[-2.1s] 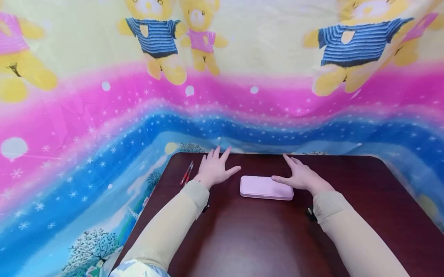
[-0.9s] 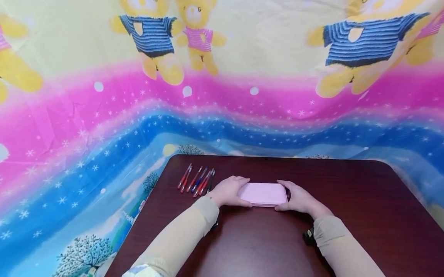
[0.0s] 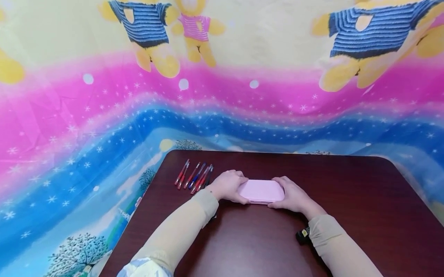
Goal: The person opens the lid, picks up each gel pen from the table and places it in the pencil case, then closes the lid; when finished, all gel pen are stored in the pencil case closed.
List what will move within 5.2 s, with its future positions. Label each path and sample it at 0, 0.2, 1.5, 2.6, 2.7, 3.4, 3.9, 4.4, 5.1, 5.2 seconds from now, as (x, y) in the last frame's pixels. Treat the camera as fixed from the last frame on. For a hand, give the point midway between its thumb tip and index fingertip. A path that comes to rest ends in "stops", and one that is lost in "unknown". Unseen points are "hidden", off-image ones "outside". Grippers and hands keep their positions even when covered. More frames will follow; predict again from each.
pink pencil case: (260, 192) (260, 191) (260, 191) (258, 187) (258, 185) stops
left hand: (251, 192) (251, 192) (253, 192) (247, 168) (246, 166) (244, 159) (201, 157) (182, 173) (180, 181) (181, 180)
right hand: (273, 192) (273, 192) (273, 190) (281, 186) stops

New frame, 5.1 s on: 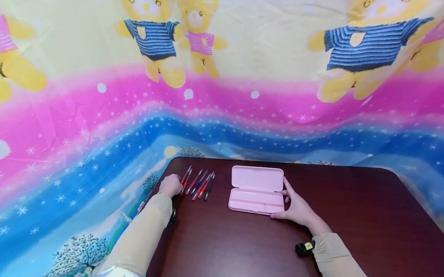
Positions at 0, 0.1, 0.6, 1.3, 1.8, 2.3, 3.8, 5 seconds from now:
red gel pen: (185, 178) (184, 176) (222, 171) (257, 191) (256, 195) stops
red gel pen: (186, 182) (186, 182) (186, 182) (186, 182) (186, 182) (186, 182) (187, 181) (223, 174)
left hand: (182, 187) (183, 185) (220, 176) (251, 193) (251, 196) (234, 183) (189, 184) (222, 179)

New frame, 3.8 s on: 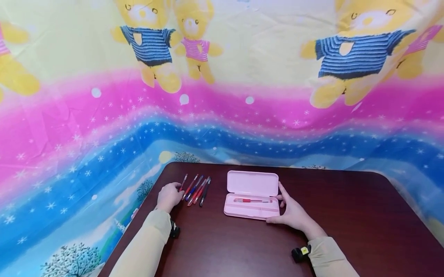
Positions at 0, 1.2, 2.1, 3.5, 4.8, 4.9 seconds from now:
red gel pen: (182, 185) (218, 178) (251, 196) (251, 200) stops
left hand: (184, 189) (218, 183) (247, 199) (238, 188) (189, 187) (189, 188)

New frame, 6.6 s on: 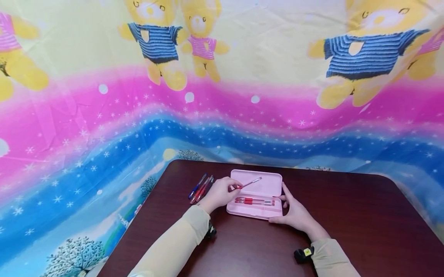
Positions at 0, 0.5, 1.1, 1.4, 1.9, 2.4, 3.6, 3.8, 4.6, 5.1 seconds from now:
red gel pen: (246, 185) (256, 192) (258, 196) (257, 197) stops
blue gel pen: (197, 186) (197, 186) (197, 186) (197, 186) (197, 186) (197, 186) (198, 185) (197, 184) (219, 175) (242, 181)
left hand: (243, 190) (254, 195) (256, 198) (256, 200) (256, 199) (239, 189) (197, 186) (197, 187) (219, 179) (239, 186)

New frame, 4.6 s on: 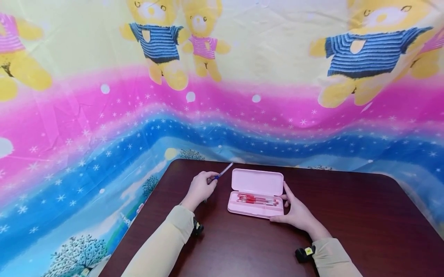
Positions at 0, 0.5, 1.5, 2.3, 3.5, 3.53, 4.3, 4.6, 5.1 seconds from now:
blue gel pen: (221, 174) (243, 181) (257, 197) (258, 199) (254, 199) stops
red gel pen: (201, 189) (201, 189) (201, 189) (201, 189) (201, 189) (201, 189) (201, 185) (207, 182) (223, 179)
left hand: (220, 178) (241, 185) (255, 199) (254, 198) (203, 186) (203, 187) (201, 189) (207, 186) (223, 184)

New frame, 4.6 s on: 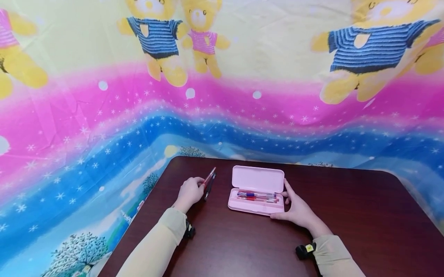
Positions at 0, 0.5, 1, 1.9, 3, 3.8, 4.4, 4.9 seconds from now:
red gel pen: (207, 179) (224, 176) (247, 184) (257, 194) stops
left hand: (207, 183) (224, 182) (244, 188) (257, 198) (241, 183) (210, 179) (207, 184) (207, 185)

